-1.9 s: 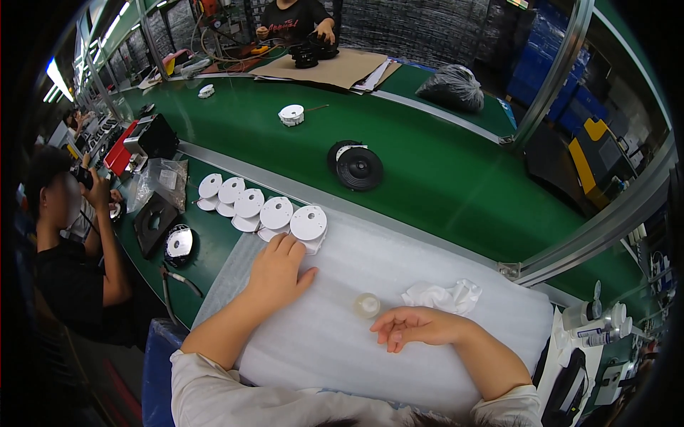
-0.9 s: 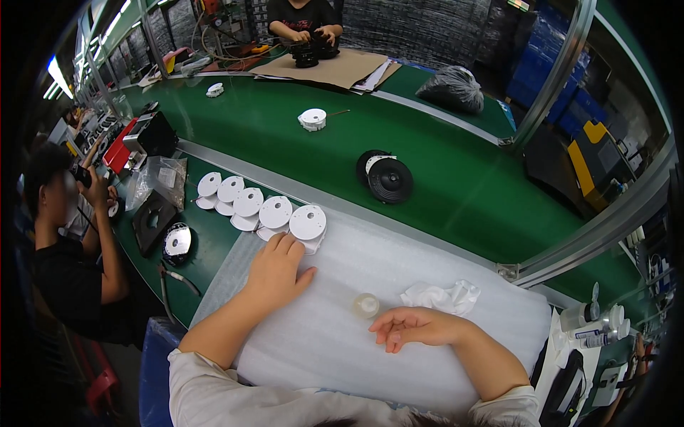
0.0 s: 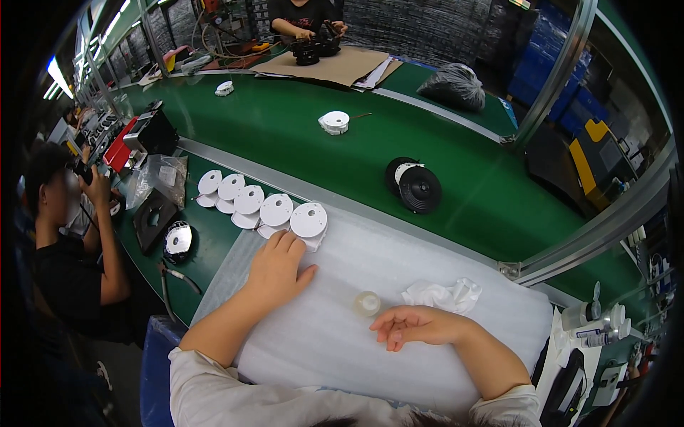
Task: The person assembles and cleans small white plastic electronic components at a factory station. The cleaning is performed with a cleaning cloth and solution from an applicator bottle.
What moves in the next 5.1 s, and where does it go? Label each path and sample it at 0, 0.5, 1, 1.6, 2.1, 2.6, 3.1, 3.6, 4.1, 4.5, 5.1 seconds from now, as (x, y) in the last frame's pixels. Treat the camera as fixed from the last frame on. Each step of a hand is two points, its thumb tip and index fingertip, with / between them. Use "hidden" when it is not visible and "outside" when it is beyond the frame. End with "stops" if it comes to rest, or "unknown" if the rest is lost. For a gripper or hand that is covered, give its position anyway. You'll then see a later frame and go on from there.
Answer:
translucent applicator bottle: (368, 304) (368, 304) (368, 304) (368, 304) (368, 304) (336, 262) (558, 198) (551, 169) (566, 218) (551, 201) (535, 228)
round white plastic component: (335, 122) (335, 122) (335, 122) (335, 122) (335, 122) (335, 122) (335, 122) (335, 122) (448, 160) (418, 187) (347, 245)
right hand: (394, 339)/(374, 330) (387, 349)/(366, 342) (383, 345)/(358, 325) (365, 327)/(344, 311) (392, 341)/(366, 313) (345, 294)/(335, 285) (555, 198)/(567, 177) (551, 189)/(562, 162) (548, 249)/(563, 234) (533, 235)/(550, 214) (511, 256)/(555, 219)

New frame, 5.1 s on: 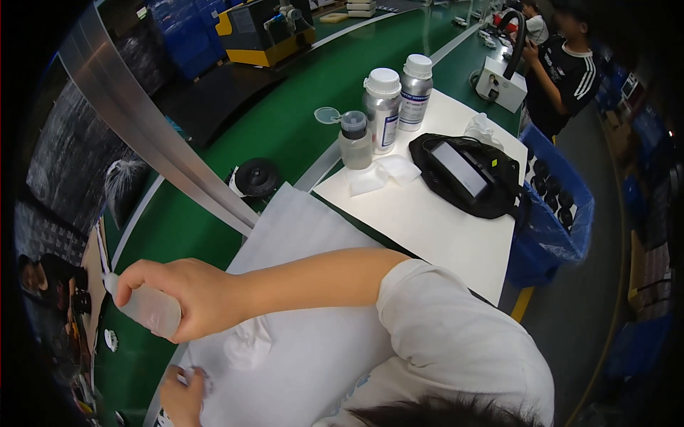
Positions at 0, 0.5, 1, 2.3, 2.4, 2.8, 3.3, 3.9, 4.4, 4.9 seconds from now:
translucent applicator bottle: (146, 304) (155, 314) (153, 301) (213, 365) (217, 355) (217, 345) (212, 345) (208, 348) (212, 345) (214, 343)
round white plastic component: (199, 381) (230, 397) (238, 404) (207, 388) (203, 384) (196, 387) (193, 395) stops
round white plastic component: (111, 339) (111, 339) (111, 339) (111, 339) (111, 339) (111, 339) (111, 339) (141, 281) (154, 379) outside
left hand: (194, 373)/(181, 380) (240, 409)/(228, 393) (250, 420)/(222, 397) (223, 393)/(194, 393) (220, 390)/(194, 392) (208, 400)/(197, 403) (157, 342)/(141, 333) (135, 305)/(135, 301) (171, 421)/(170, 424) outside
right hand: (167, 335)/(130, 299) (170, 352)/(137, 310) (171, 319)/(138, 276) (216, 332)/(208, 355) (209, 317)/(207, 348) (210, 307)/(211, 338) (206, 311)/(208, 341) (207, 319)/(213, 345) (205, 311)/(209, 339) (204, 311)/(209, 338)

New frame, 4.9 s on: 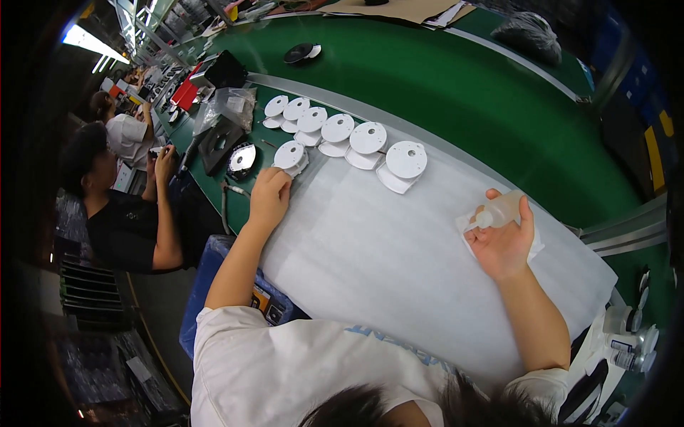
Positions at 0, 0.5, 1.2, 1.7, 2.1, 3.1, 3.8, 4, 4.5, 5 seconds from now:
translucent applicator bottle: (500, 211) (494, 211) (495, 212) (500, 215) (499, 215) (504, 220) (432, 219) (430, 217) (424, 219) (424, 219)
round white plastic component: (405, 163) (405, 163) (405, 161) (347, 189) (289, 180) (300, 169) (312, 165) stops
left hand: (286, 187)/(287, 184) (288, 184)/(287, 176) (382, 197)/(388, 191) (316, 228)/(330, 214) (277, 211)/(280, 202) (296, 199)/(285, 183) (283, 197)/(281, 185) (335, 195)/(342, 190) (397, 172)/(399, 172) (406, 180)/(408, 181)
right hand: (526, 194)/(491, 195) (521, 195)/(488, 196) (520, 197)/(486, 197) (526, 201)/(490, 199) (524, 200)/(489, 197) (532, 204)/(492, 199) (438, 272)/(419, 237) (436, 262)/(418, 233) (500, 303)/(500, 295) (506, 409)/(504, 407)

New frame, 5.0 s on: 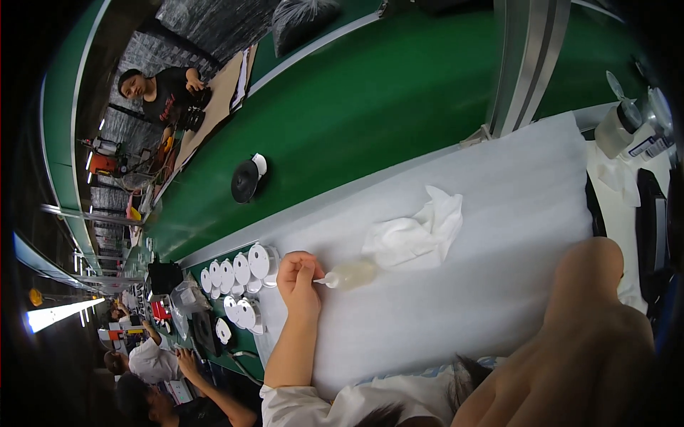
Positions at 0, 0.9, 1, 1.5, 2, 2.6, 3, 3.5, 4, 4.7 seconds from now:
left hand: (309, 261)/(311, 260) (320, 263)/(321, 261) (320, 264)/(321, 261) (318, 276)/(322, 260) (319, 279)/(322, 261) (319, 285)/(324, 261) (322, 288)/(329, 263) (324, 284)/(331, 266) (327, 281)/(333, 267) (330, 282)/(335, 269)
right hand: (534, 391)/(526, 394) (535, 416)/(522, 419) (517, 420)/(503, 421) (537, 402)/(520, 405) (527, 420)/(503, 424) (544, 426)/outside outside (589, 407)/(562, 417) (618, 375)/(588, 397) (621, 386)/(594, 405)

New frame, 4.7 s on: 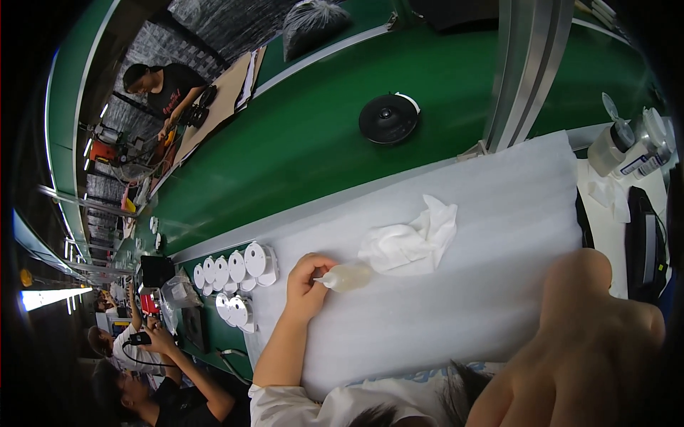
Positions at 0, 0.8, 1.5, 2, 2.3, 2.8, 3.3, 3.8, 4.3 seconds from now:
translucent applicator bottle: (348, 278) (351, 277) (360, 275) (367, 274) (371, 271) stops
left hand: (328, 283)/(334, 270) (363, 291)/(354, 265) (377, 287)/(361, 264) (377, 290)/(363, 270) (380, 287)/(364, 270) (382, 289)/(365, 269) (377, 289)/(361, 267) (379, 290)/(363, 270) (381, 288)/(367, 266)
right hand: (620, 374)/(594, 395) outside (380, 291)/(365, 255) (385, 291)/(376, 261) (389, 286)/(376, 263) (390, 287)/(375, 263) (390, 283)/(377, 260) stops

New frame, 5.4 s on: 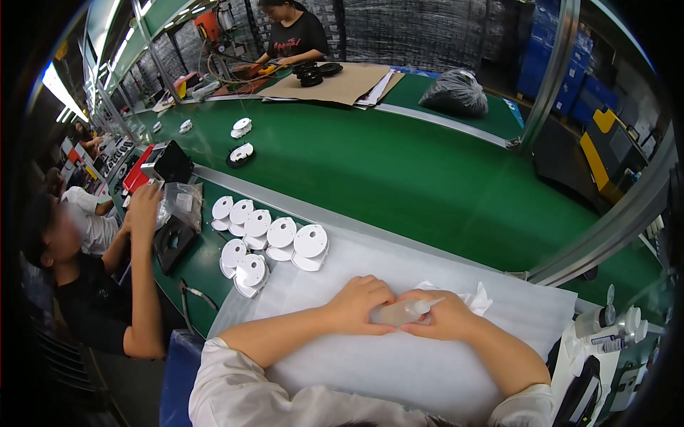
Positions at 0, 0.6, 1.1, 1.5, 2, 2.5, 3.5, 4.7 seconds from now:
translucent applicator bottle: (401, 312) (400, 312) (399, 313) (401, 314) (400, 315) (401, 314) (429, 288) (408, 306)
left hand: (389, 329)/(390, 306) (389, 330)/(389, 307) (388, 329)/(389, 305) (389, 330)/(391, 308) (389, 330)/(390, 308) (389, 330)/(390, 309) (389, 326)/(395, 307) (304, 165)/(301, 155)
right hand: (406, 329)/(403, 307) (408, 330)/(404, 309) (407, 332)/(404, 309) (409, 332)/(405, 310) (409, 332)/(404, 310) (409, 332)/(404, 310) (421, 304)/(425, 280) (404, 327)/(406, 301)

